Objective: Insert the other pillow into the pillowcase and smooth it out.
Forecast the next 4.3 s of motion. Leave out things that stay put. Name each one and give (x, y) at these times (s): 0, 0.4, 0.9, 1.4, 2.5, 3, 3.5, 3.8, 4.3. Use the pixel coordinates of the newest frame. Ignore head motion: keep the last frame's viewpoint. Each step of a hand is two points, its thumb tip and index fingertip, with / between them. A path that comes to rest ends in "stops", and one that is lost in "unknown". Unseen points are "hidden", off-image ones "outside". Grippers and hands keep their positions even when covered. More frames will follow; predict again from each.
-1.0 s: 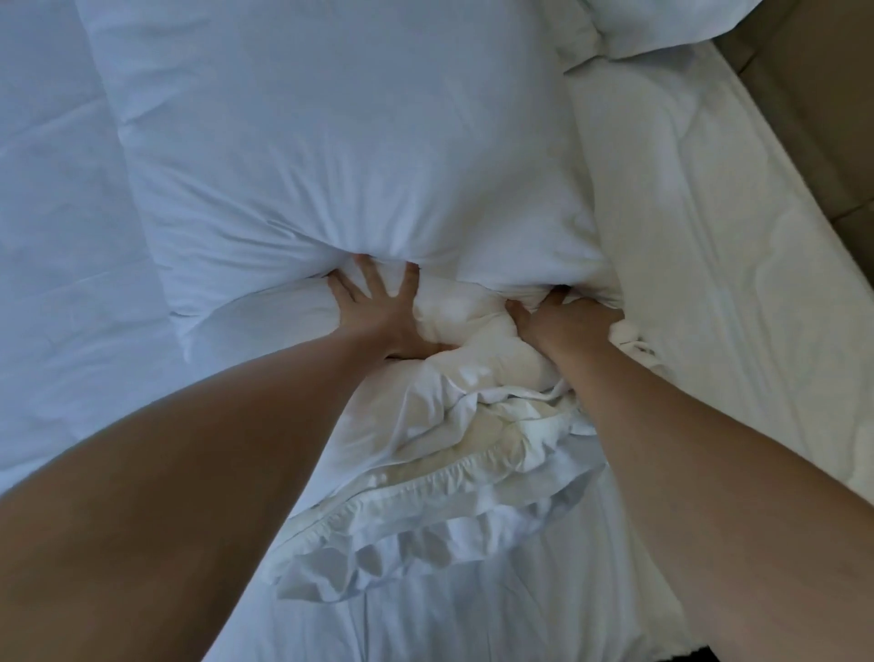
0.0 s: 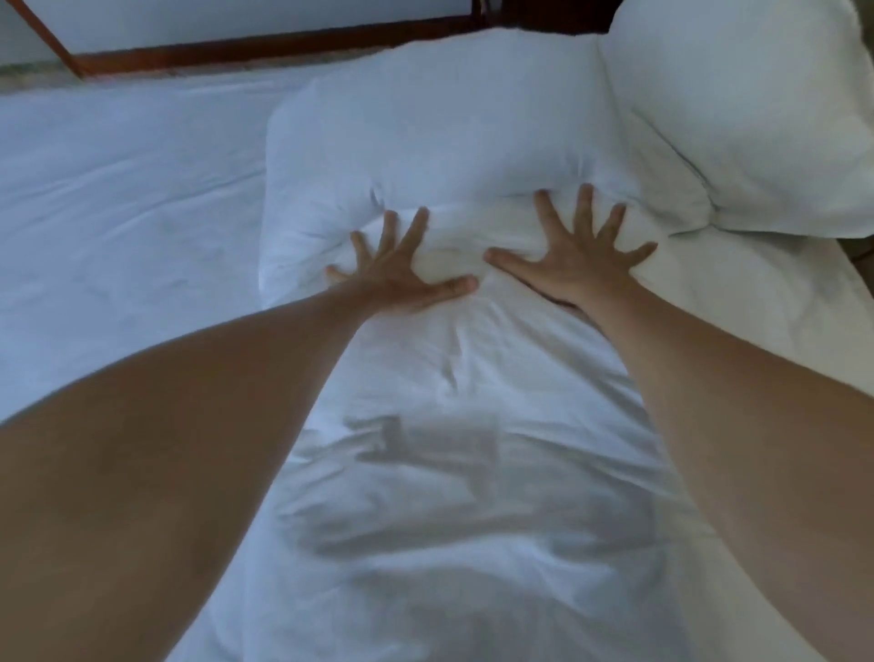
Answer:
white pillow with ruffled pillowcase: (457, 341) (473, 329) (474, 323) (448, 323) (454, 303) (468, 355) (504, 480) (512, 507) (496, 457)
left hand: (479, 285)/(426, 211) (492, 279)/(446, 224) (496, 266)/(450, 218) (439, 247)/(388, 150) (457, 224)/(412, 169) (443, 337)/(408, 293) (500, 595)/(414, 494) outside/(397, 533) (480, 617)/(324, 497)
right hand: (487, 253)/(542, 190) (490, 252)/(533, 213) (487, 245)/(535, 209) (471, 243)/(502, 148) (454, 209)/(486, 165) (491, 306)/(511, 262) (605, 530)/(644, 446) (665, 588)/(783, 510) (641, 538)/(775, 504)

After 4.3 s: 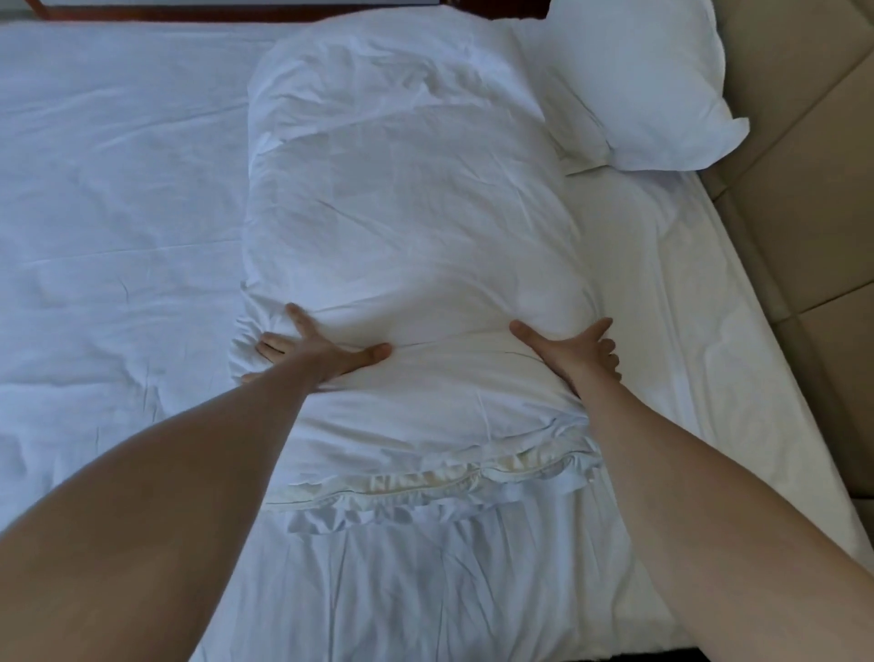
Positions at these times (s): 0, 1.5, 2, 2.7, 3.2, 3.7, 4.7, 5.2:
white pillow with ruffled pillowcase: (417, 266) (585, 326) (800, 419) (574, 380) stops
plump white pillow: (635, 82) (635, 82) (635, 82) (635, 82) (635, 82) (635, 82) outside outside
left hand: (396, 347)/(292, 304) (527, 372)/(464, 361) (763, 479)/(678, 449) (821, 314)/(794, 325) (739, 151)/(719, 173) (683, 100)/(675, 100) (688, 18)/outside outside
right hand: (513, 322)/(611, 320) (719, 338)/(732, 350) outside outside outside (752, 96)/(759, 93) outside unknown

